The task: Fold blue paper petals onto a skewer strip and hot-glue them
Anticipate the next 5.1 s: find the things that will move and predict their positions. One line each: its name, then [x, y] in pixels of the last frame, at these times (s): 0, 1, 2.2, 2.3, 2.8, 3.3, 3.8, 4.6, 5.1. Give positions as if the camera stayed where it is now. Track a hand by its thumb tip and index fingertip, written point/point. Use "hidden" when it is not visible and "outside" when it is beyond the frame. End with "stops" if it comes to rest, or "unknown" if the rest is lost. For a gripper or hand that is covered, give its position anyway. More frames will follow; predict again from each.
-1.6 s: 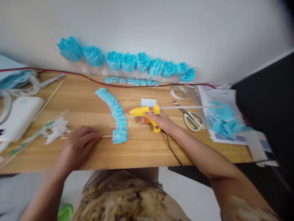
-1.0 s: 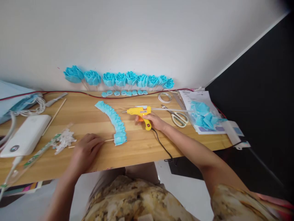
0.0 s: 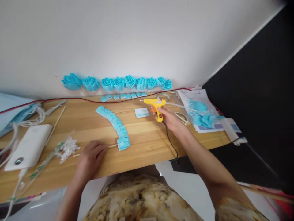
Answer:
yellow hot glue gun: [156, 104] [122, 105] [112, 104] [112, 104] [112, 102] [128, 113] [135, 120] [137, 123] [136, 123]
right hand: [155, 109]/[154, 109] [121, 110]/[119, 105] [109, 107]/[110, 107] [109, 107]/[110, 107] [109, 106]/[110, 106] [126, 116]/[124, 116] [134, 120]/[129, 122] [136, 124]/[132, 125] [136, 124]/[132, 126]

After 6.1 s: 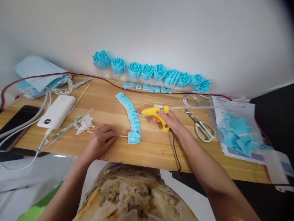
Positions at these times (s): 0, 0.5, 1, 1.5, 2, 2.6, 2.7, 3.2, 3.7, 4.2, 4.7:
yellow hot glue gun: [158, 113] [173, 101] [168, 102] [157, 113] [156, 114] [158, 114] [157, 115] [156, 122] [155, 122] [156, 121] [159, 115]
left hand: [116, 134]/[119, 136] [116, 135]/[119, 136] [116, 135]/[119, 136] [117, 135]/[119, 136] [114, 136]/[116, 131] [66, 126]/[69, 122] [67, 127]/[70, 119] [119, 136]/[121, 134] [120, 135]/[121, 134] [119, 135]/[121, 134] [117, 135]/[119, 131]
right hand: [159, 111]/[154, 118] [184, 93]/[172, 100] [179, 97]/[167, 101] [158, 113]/[151, 117] [157, 112]/[152, 115] [160, 112]/[153, 117] [162, 115]/[153, 119] [157, 126]/[153, 128] [156, 124]/[154, 130] [155, 124]/[154, 130] [168, 114]/[153, 121]

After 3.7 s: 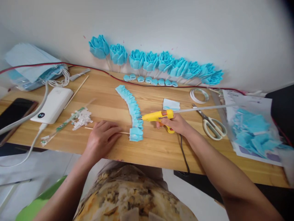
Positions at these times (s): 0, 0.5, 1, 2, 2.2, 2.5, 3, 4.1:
yellow hot glue gun: [160, 117] [161, 116] [165, 110] [172, 112] [167, 116] [166, 108] [161, 112] [161, 115]
left hand: [120, 131]/[121, 130] [120, 131]/[122, 130] [117, 131]/[120, 127] [176, 144]/[169, 137] [174, 148]/[169, 138] [124, 147]/[128, 143] [110, 132]/[112, 128] [105, 130]/[109, 130]
right hand: [161, 120]/[159, 126] [160, 120]/[158, 126] [176, 107]/[158, 116] [180, 126]/[153, 120] [169, 124]/[153, 126] [167, 115]/[158, 122] [160, 120]/[156, 124] [160, 121]/[157, 126]

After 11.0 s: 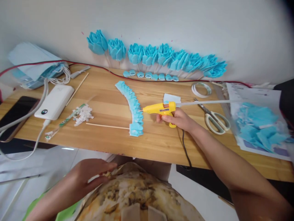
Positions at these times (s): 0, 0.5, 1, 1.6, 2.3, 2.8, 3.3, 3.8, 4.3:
yellow hot glue gun: [162, 110] [162, 110] [162, 112] [160, 112] [161, 111] [166, 106] [171, 103] [164, 110] [162, 112]
left hand: [109, 171]/[118, 165] [105, 128]/[108, 125] [105, 129]/[108, 125] [107, 129]/[112, 124] [110, 127]/[113, 125] [108, 94]/[110, 90] [124, 89]/[123, 80] [111, 129]/[114, 124] [112, 128]/[114, 125]
right hand: [161, 117]/[159, 120] [162, 117]/[159, 121] [162, 119]/[159, 123] [160, 119]/[158, 123] [162, 117]/[159, 122] [168, 111]/[161, 119] [174, 106]/[164, 115] [166, 116]/[160, 122] [162, 118]/[159, 123]

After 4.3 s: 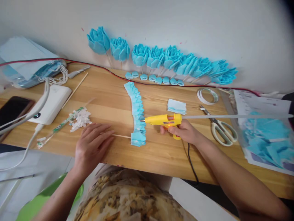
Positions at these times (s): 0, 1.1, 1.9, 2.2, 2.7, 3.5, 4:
yellow hot glue gun: [166, 121] [165, 122] [174, 110] [172, 115] [164, 120] stops
right hand: [168, 129]/[163, 133] [166, 130]/[161, 134] [181, 111]/[163, 121] [171, 126]/[163, 127] [160, 132]/[158, 131] stops

